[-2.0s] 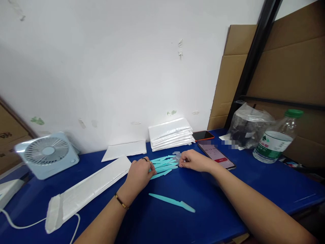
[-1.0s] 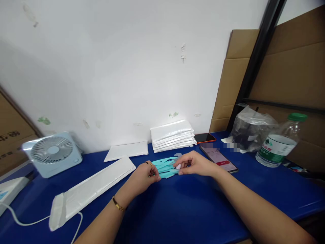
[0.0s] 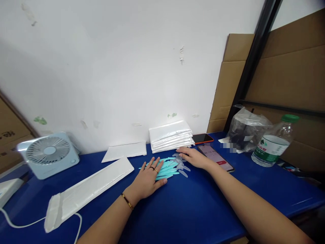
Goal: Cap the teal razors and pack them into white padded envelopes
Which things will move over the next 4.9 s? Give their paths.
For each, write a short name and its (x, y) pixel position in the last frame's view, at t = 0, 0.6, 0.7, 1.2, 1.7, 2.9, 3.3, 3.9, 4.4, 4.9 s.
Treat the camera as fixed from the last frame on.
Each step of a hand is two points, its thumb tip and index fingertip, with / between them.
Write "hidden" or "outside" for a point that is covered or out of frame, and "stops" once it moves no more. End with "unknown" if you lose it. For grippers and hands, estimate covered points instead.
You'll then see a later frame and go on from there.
teal razor: hidden hidden hidden hidden hidden (165, 169) (164, 164) (163, 163) (163, 163) (162, 159)
left hand: (166, 180)/(165, 162) (163, 167)/(164, 160) (158, 161)/(160, 158) (154, 163)/(153, 165) (155, 162)/(154, 164) (158, 168)/(157, 168) (156, 166)/(154, 166) (157, 164)/(153, 166) (158, 165)/(154, 166) (155, 162)/(153, 160)
right hand: (180, 155)/(176, 151) (181, 158)/(178, 159) (180, 159)/(178, 160) (178, 159)/(177, 159) (176, 160)/(175, 160) (188, 161)/(185, 159) (183, 157)/(183, 157) (181, 160)/(181, 160) (177, 163)/(177, 162) (176, 157)/(175, 156)

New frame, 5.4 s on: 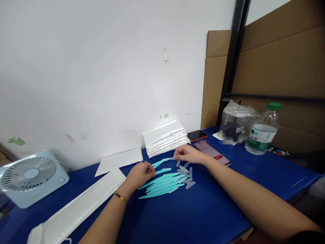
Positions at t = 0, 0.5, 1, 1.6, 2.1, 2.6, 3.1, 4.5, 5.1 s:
teal razor: (159, 171) (157, 164) (157, 162) (155, 164) hidden hidden hidden hidden hidden
teal razor: hidden hidden hidden hidden (161, 170) (160, 165) (162, 164) hidden hidden
left hand: (156, 173)/(153, 175) (154, 168)/(152, 170) (153, 163)/(152, 166) (156, 168)/(155, 163) (159, 172)/(157, 174) (158, 164)/(155, 167) (160, 165)/(158, 167) (163, 171)/(162, 172) (149, 167)/(152, 163)
right hand: (175, 158)/(175, 159) (174, 157)/(174, 159) (172, 159)/(172, 156) (174, 160)/(172, 160) (177, 159)/(174, 156) (174, 153)/(175, 154) (167, 158)/(169, 161) (181, 166)/(180, 166) (185, 164)/(184, 163)

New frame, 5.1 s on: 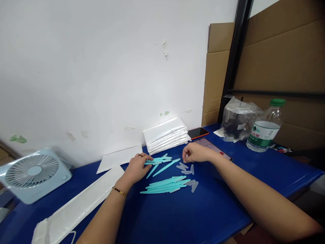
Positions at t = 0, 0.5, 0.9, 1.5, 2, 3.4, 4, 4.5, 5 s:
left hand: (150, 165)/(153, 161) (156, 165)/(154, 167) (162, 168)/(162, 156) (162, 168)/(164, 157) (160, 164)/(159, 157) (163, 172)/(161, 167) (159, 168)/(159, 172) (162, 171)/(161, 169) (162, 172)/(161, 173)
right hand: (185, 162)/(184, 161) (189, 163)/(187, 162) (185, 158)/(184, 159) (180, 160)/(180, 161) (188, 155)/(186, 157) (184, 158)/(182, 159) (181, 161)/(178, 163) (182, 165)/(178, 163) (181, 166)/(179, 166)

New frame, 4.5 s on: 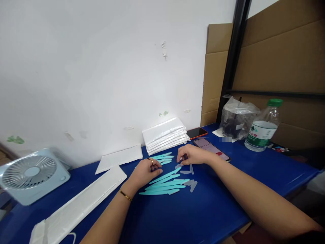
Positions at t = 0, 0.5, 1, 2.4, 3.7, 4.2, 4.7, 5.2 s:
teal razor: (166, 176) (166, 170) (164, 164) hidden hidden hidden hidden hidden
left hand: (161, 171)/(160, 169) (161, 172)/(160, 173) (162, 174)/(161, 172) (164, 176)/(161, 178) (158, 166)/(157, 169) (155, 158)/(154, 166) (158, 159)/(156, 168) (161, 173)/(158, 172)
right hand: (181, 165)/(177, 163) (180, 166)/(178, 166) (183, 168)/(181, 166) (179, 171)/(179, 172) (187, 161)/(184, 161) (183, 155)/(180, 156) (176, 159)/(173, 160) (188, 155)/(187, 155)

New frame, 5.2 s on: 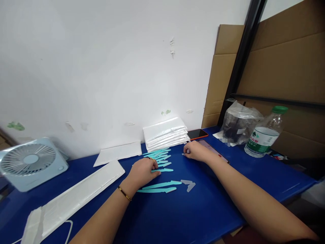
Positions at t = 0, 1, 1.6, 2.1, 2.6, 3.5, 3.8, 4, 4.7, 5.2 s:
bunch of teal razors: (159, 157) (159, 157) (159, 157) (159, 157) (159, 157) (159, 157) (159, 157) (159, 157) (159, 165) (162, 172)
teal razor: (162, 184) (162, 184) (162, 184) (164, 180) (162, 180) (165, 170) (165, 170) hidden hidden hidden
teal razor: (157, 190) (157, 190) (157, 190) (157, 190) (157, 190) (162, 190) (163, 188) (165, 185) hidden hidden
clear razor cap: (186, 182) (186, 182) (186, 182) (186, 182) (176, 176) hidden hidden hidden hidden hidden
clear razor cap: (191, 186) (191, 186) (191, 186) (191, 186) (191, 186) (185, 186) (176, 185) (173, 182) hidden hidden
left hand: (159, 171)/(156, 169) (158, 171)/(157, 172) (161, 169)/(160, 167) (164, 182)/(160, 182) (162, 182)/(159, 181) (163, 196)/(162, 190) (165, 192)/(164, 188) (165, 187)/(165, 185) (160, 181)/(153, 153) (161, 174)/(160, 163)
right hand: (187, 155)/(186, 155) (177, 164)/(174, 166) (176, 164)/(173, 163) (185, 178)/(186, 176) (182, 179)/(182, 177) (190, 188)/(187, 185) (184, 184)/(182, 184) (181, 181)/(179, 182) (174, 178)/(164, 149) (168, 174)/(162, 157)

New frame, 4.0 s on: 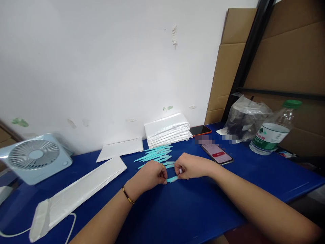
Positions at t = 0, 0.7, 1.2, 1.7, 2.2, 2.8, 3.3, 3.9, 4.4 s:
bunch of teal razors: (159, 155) (160, 161) (163, 166) (163, 168) (158, 172) (159, 176) (157, 179) (147, 183) (144, 185)
left hand: (166, 183)/(166, 181) (161, 177)/(155, 149) (162, 170)/(161, 159) (161, 172)/(160, 165) (165, 173)/(162, 164) (170, 180)/(163, 166) (165, 180)/(162, 174) (162, 178)/(164, 162) (164, 174)/(178, 156)
right hand: (182, 178)/(181, 178) (175, 175)/(165, 145) (169, 170)/(163, 153) (170, 171)/(167, 162) (170, 149)/(166, 154) (176, 175)/(168, 161) (172, 177)/(169, 169) (169, 185)/(162, 169) (171, 182)/(167, 180)

